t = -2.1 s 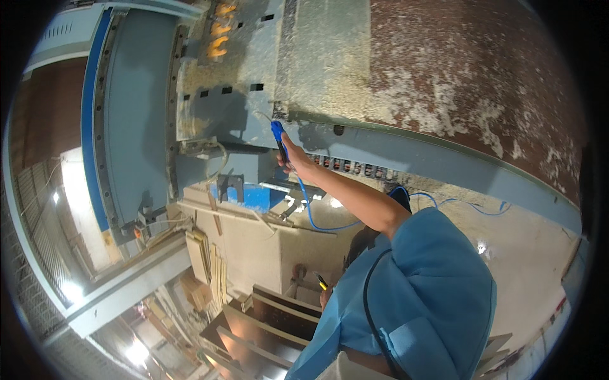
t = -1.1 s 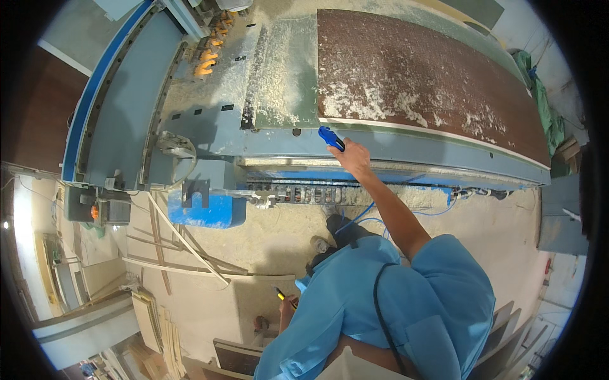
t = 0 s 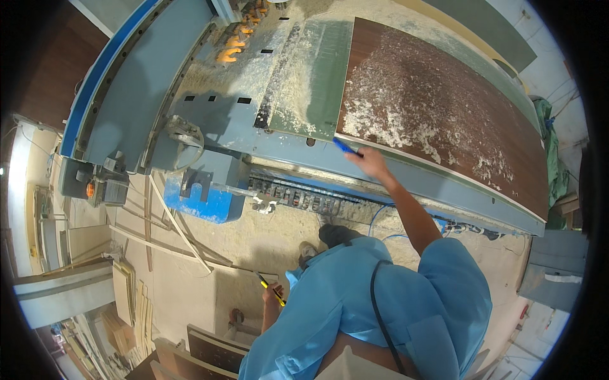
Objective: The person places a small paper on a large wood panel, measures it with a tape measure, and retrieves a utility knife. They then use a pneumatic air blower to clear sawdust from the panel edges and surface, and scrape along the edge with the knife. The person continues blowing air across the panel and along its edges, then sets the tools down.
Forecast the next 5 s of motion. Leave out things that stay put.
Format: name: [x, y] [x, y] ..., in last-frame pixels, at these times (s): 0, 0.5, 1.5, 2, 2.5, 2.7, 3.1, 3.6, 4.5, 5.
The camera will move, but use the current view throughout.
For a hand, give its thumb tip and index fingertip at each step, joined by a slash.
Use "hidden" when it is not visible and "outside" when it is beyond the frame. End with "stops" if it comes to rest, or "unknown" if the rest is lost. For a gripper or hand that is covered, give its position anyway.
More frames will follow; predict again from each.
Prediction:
blue air blow gun with hose: [344, 146] [342, 138] [454, 220] [493, 247] [512, 257] [515, 238] [530, 248] [533, 243] [543, 248] [549, 209]
yellow utility knife: [272, 291] [265, 271] [271, 276] [352, 268] [433, 222] [462, 198] [486, 179] [501, 181] [534, 195] [543, 185]
left hand: [275, 283]/[278, 284] [267, 265]/[271, 264] [277, 271]/[278, 271] [360, 270]/[356, 270] [439, 225]/[433, 224] [465, 208]/[461, 206] [491, 185]/[485, 185] [507, 187]/[498, 179] [537, 197]/[532, 199] [545, 186]/[541, 187]
right hand: [344, 155]/[359, 160] [340, 152]/[357, 153] [444, 226]/[445, 235] [489, 254]/[480, 259] [510, 262]/[502, 258] [517, 245]/[508, 242] [529, 251]/[524, 249] [534, 246]/[530, 247] [545, 251]/[541, 250] [550, 213]/[546, 212]

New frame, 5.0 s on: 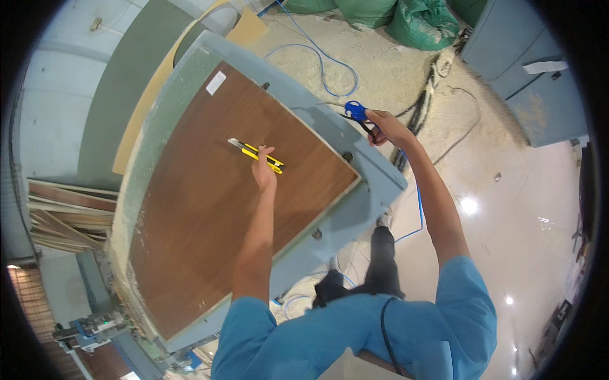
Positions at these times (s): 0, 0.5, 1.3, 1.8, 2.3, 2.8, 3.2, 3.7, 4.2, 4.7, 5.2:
blue air blow gun with hose: [356, 112] [268, 59] [279, 68] [334, 108] [390, 149] [286, 55] [252, 62] [313, 98] [399, 182] [288, 52] [260, 63]
yellow utility knife: [257, 155] [266, 134] [270, 127] [267, 125] [269, 125] [270, 132] [271, 133] [266, 130] [265, 130] [269, 133] [271, 133]
left hand: [260, 146]/[272, 147] [272, 126]/[263, 125] [277, 121]/[267, 121] [274, 119]/[266, 119] [276, 119]/[266, 119] [278, 124]/[266, 123] [279, 126]/[267, 124] [273, 122]/[263, 121] [272, 122]/[263, 121] [277, 126]/[265, 124] [280, 126]/[268, 124]
right hand: [367, 112]/[362, 119] [273, 56]/[274, 66] [283, 63]/[292, 71] [341, 100]/[350, 109] [397, 143]/[407, 151] [291, 53]/[295, 63] [254, 57]/[260, 64] [321, 95]/[329, 106] [405, 174]/[413, 181] [292, 50]/[295, 61] [264, 62]/[274, 69]

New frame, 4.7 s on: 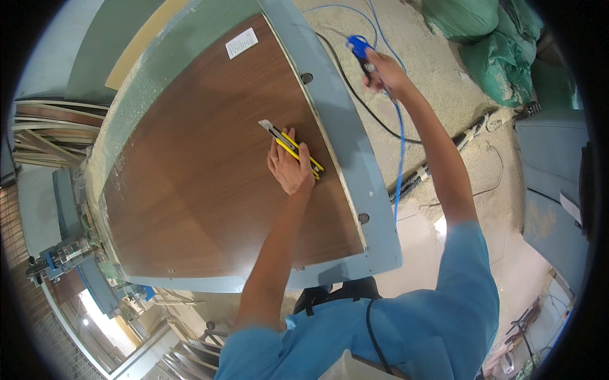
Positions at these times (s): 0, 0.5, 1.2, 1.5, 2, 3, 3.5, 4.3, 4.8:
blue air blow gun with hose: [360, 48] [313, 38] [412, 210] [429, 228] [225, 238] [164, 72] [181, 60] [192, 69] [168, 170]
yellow utility knife: [291, 148] [294, 149] [303, 141] [274, 227] [194, 285] [166, 217] [168, 217] [168, 216] [165, 206]
left hand: [304, 146]/[290, 132] [308, 147]/[293, 132] [312, 148]/[306, 135] [281, 230]/[283, 218] [193, 284]/[201, 276] [167, 215]/[166, 206] [171, 216]/[168, 207] [170, 215]/[167, 206] [165, 208]/[166, 201]
right hand: [367, 52]/[362, 63] [320, 40]/[328, 54] [415, 215]/[421, 225] [436, 234]/[424, 245] [229, 241]/[243, 244] [159, 84]/[161, 79] [178, 57]/[188, 61] [185, 76]/[188, 78] [166, 169]/[176, 172]

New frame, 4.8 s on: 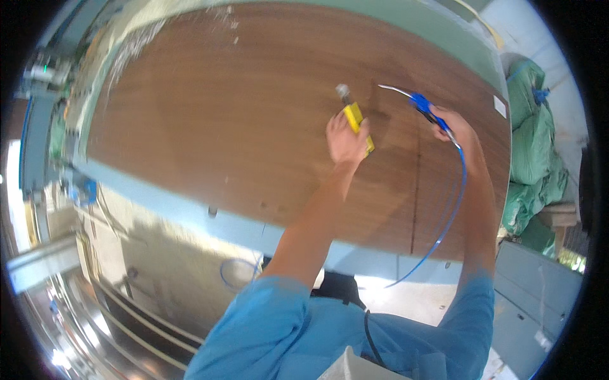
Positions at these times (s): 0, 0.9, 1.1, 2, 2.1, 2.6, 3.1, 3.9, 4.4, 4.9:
blue air blow gun with hose: [422, 104] [340, 111] [254, 95] [264, 4] [243, 7] [259, 5] [283, 10] [209, 97] [127, 122] [69, 166]
yellow utility knife: [354, 118] [181, 138] [172, 118] [171, 114] [171, 115] [171, 116] [171, 115] [169, 108] [106, 141] [107, 136]
left hand: [366, 123]/[357, 114] [182, 138]/[188, 130] [175, 116]/[181, 110] [177, 114]/[175, 104] [177, 115]/[175, 104] [178, 116]/[176, 105] [178, 115]/[176, 104] [167, 111]/[172, 103] [105, 139]/[109, 134] [111, 139]/[110, 135]
right hand: [433, 106]/[434, 118] [334, 112]/[328, 122] [270, 92]/[272, 101] [268, 4]/[271, 9] [246, 6]/[248, 10] [258, 4]/[253, 10] [273, 9]/[269, 10] [208, 99]/[217, 109] [125, 124]/[131, 128] [74, 166]/[72, 159]

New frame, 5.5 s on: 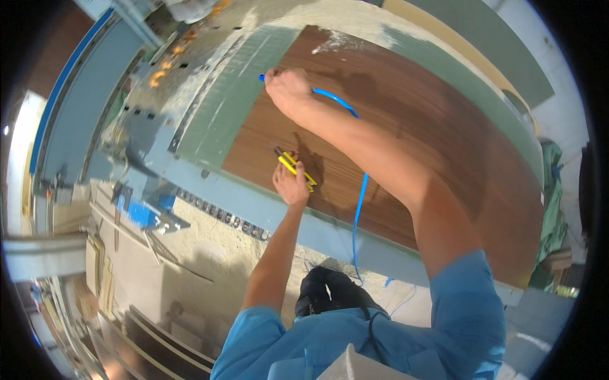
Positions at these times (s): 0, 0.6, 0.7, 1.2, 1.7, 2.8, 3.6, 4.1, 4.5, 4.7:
blue air blow gun with hose: [264, 78] [413, 88] [443, 87] [408, 61] [358, 42] [357, 36] [232, 149] [256, 69] [274, 38] [270, 34]
yellow utility knife: [295, 168] [312, 108] [311, 109] [310, 111] [312, 112] [315, 111] [322, 112] [297, 129] stops
left hand: [300, 163]/[294, 156] [320, 108]/[313, 99] [320, 108]/[313, 99] [321, 110]/[311, 102] [321, 113]/[313, 102] [324, 112]/[316, 102] [328, 122]/[325, 114] [297, 139]/[295, 124] stops
right hand: [281, 90]/[279, 74] [421, 92]/[419, 98] [442, 89]/[441, 95] [409, 62]/[411, 68] [359, 42]/[360, 49] [358, 36]/[355, 44] [244, 149]/[247, 140] [258, 76]/[264, 68] [275, 43]/[282, 39] [271, 40]/[274, 32]

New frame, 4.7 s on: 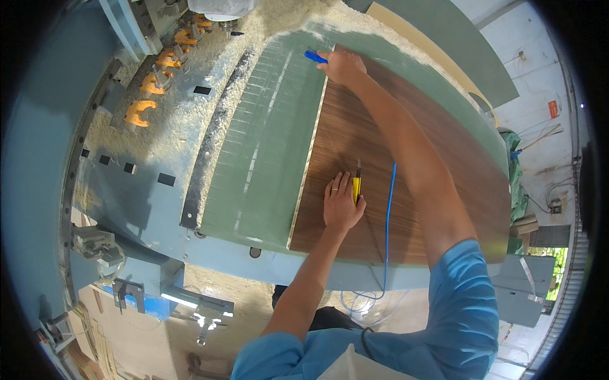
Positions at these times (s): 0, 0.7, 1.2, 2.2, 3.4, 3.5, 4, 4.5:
blue air blow gun with hose: [315, 57] [420, 192] [469, 293] [405, 303] [475, 303] [477, 302] [492, 303] [495, 303]
yellow utility knife: [357, 184] [339, 182] [328, 210] [275, 277] [395, 300] [396, 298] [443, 288] [467, 293]
left hand: [359, 196]/[349, 177] [347, 185]/[334, 172] [329, 225]/[325, 225] [280, 271]/[282, 278] [399, 302]/[393, 302] [400, 300]/[394, 300] [444, 291]/[440, 291] [468, 295]/[465, 296]
right hand: [320, 66]/[318, 54] [434, 196]/[424, 190] [466, 300]/[467, 294] [405, 312]/[403, 307] [474, 309]/[471, 305] [474, 307]/[472, 304] [490, 307]/[488, 306] [494, 306]/[492, 305]

